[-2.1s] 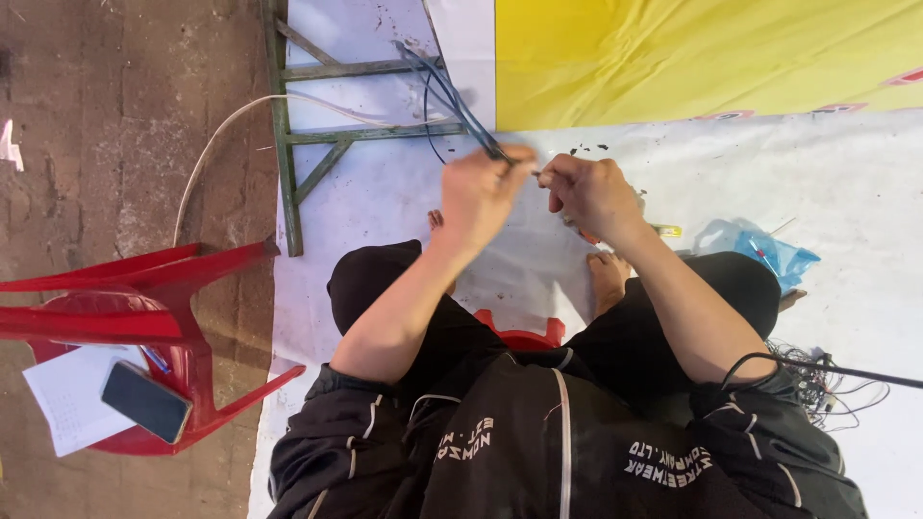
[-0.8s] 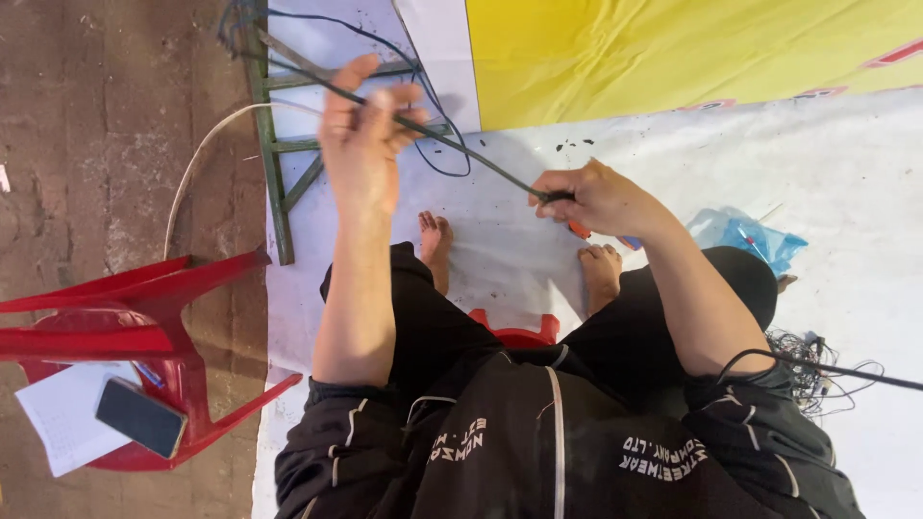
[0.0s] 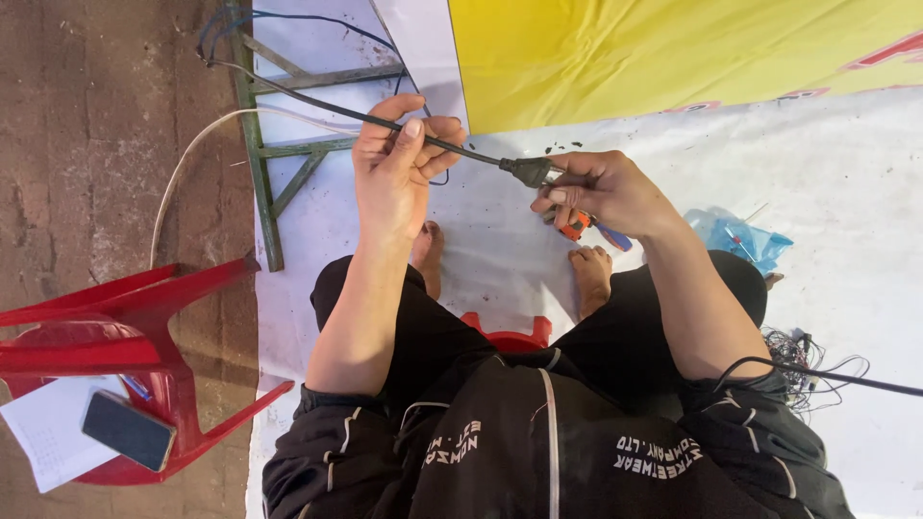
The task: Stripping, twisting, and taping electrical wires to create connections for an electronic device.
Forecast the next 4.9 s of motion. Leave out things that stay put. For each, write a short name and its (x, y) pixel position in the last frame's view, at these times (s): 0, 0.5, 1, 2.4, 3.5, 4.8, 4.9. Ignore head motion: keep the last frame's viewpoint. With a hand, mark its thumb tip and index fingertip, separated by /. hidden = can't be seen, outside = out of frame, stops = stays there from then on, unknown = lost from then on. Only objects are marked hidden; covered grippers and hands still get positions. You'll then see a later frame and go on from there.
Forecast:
black plug cord spliced to blue wires: (382, 123) (389, 150) (396, 223) (510, 163) (444, 159) (437, 168) (445, 166)
left hand: (414, 124)/(415, 104) (480, 187)/(466, 189) (533, 211)/(534, 170) (370, 132)/(353, 104) (284, 104)/(303, 84) (395, 118)/(396, 102) (427, 133)/(428, 110)
right hand: (552, 196)/(534, 165) (561, 184)/(551, 182) (554, 184)/(544, 186) (750, 88)/(717, 92) (639, 121)/(615, 128) outside outside

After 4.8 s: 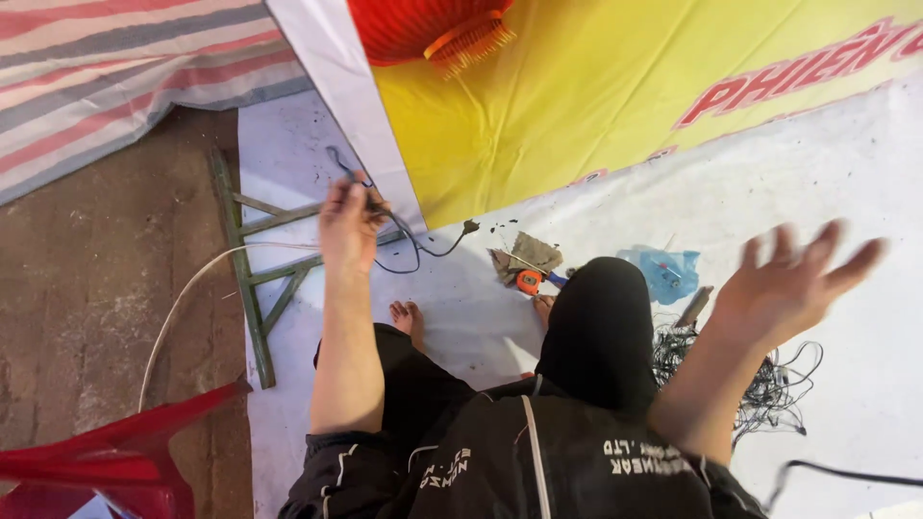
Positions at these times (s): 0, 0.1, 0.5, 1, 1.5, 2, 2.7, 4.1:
black plug cord spliced to blue wires: (397, 221) (403, 219) (435, 209) (449, 215) (458, 222) (462, 209) (462, 219) (459, 203)
left hand: (357, 189)/(356, 178) (384, 197)/(382, 180) (422, 201)/(421, 176) (435, 208)/(430, 201) (458, 212)/(445, 212) (446, 200)/(450, 203) (375, 189)/(372, 181) (431, 193)/(411, 163)
right hand: (824, 235)/(887, 244) (850, 202)/outside (468, 234)/(451, 208) (464, 221)/(465, 233) (460, 225)/(460, 219) (474, 202)/(473, 209) (479, 216)/(474, 217) (474, 208)/(471, 215)

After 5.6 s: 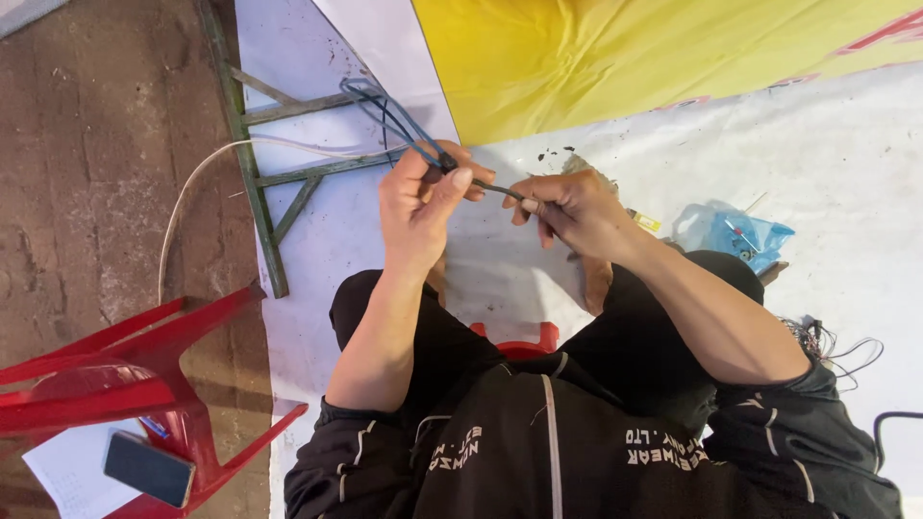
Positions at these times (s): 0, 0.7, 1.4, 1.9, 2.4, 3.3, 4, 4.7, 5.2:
black plug cord spliced to blue wires: (483, 185) (378, 210) (362, 263) (412, 249) (431, 218) (437, 176) (501, 188) (429, 209) (429, 195)
left hand: (469, 171)/(467, 157) (192, 200)/(179, 189) (111, 296)/(116, 283) (231, 228)/(183, 188) outside (519, 222)/(522, 196) (502, 201)/(506, 181) (537, 205)/(531, 192) (542, 201)/(535, 182)
right hand: (530, 200)/(511, 207) (535, 217)/(528, 226) (534, 244)/(532, 245) (536, 237)/(543, 240) (547, 230)/(561, 234) (564, 207)/(566, 206) (585, 175)/(591, 171) (610, 174)/(607, 173) (646, 151)/(650, 145)

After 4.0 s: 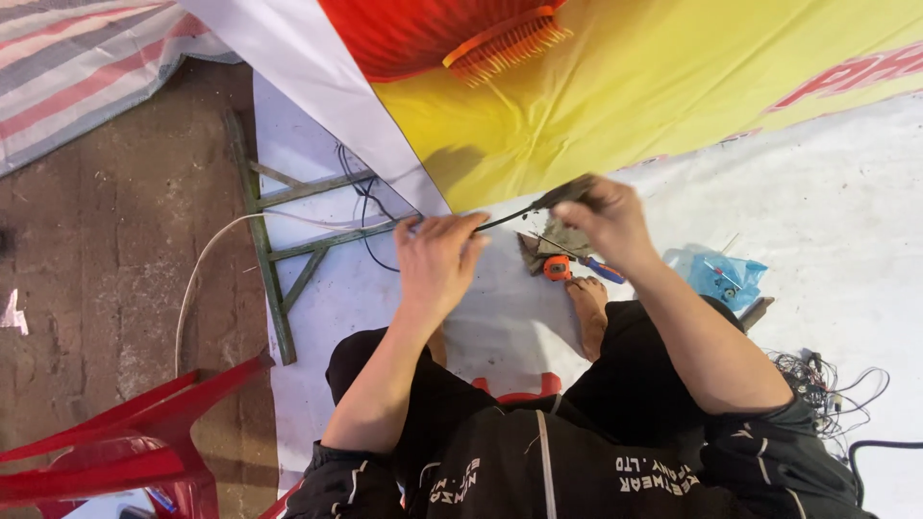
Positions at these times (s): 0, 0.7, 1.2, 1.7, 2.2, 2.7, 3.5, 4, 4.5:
black plug cord spliced to blue wires: (483, 226) (418, 247) (414, 233) (423, 206) (432, 199) (419, 227) (399, 257) stops
blue-handled screwdriver: (587, 261) (587, 261) (587, 261) (587, 248) (580, 255) (619, 197) (558, 233) (559, 243) (546, 254)
left hand: (484, 237)/(486, 219) (510, 235)/(505, 225) (510, 230)/(504, 215) (511, 207)/(508, 201) (516, 203)/(516, 193) (494, 202)/(498, 195) (467, 209)/(468, 186) (467, 206)/(467, 186) (518, 229)/(495, 220)
right hand: (555, 208)/(560, 204) (575, 204)/(573, 204) (619, 185)/(623, 179) (601, 269)/(604, 252) (586, 284)/(603, 269) (637, 211)/(629, 203) (581, 271)/(564, 233) (582, 282)/(563, 242) (563, 283)/(540, 248)

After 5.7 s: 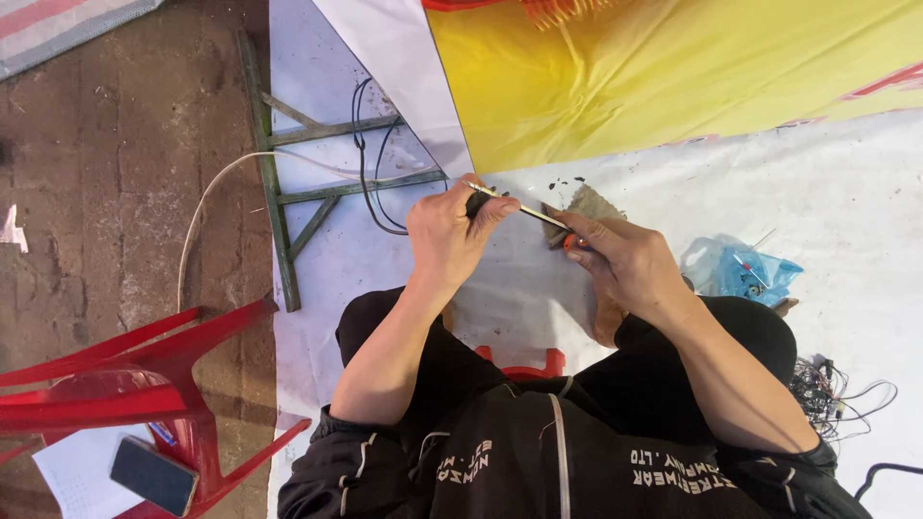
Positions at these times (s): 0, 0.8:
left hand: (517, 201)/(482, 209) (509, 189)/(494, 140)

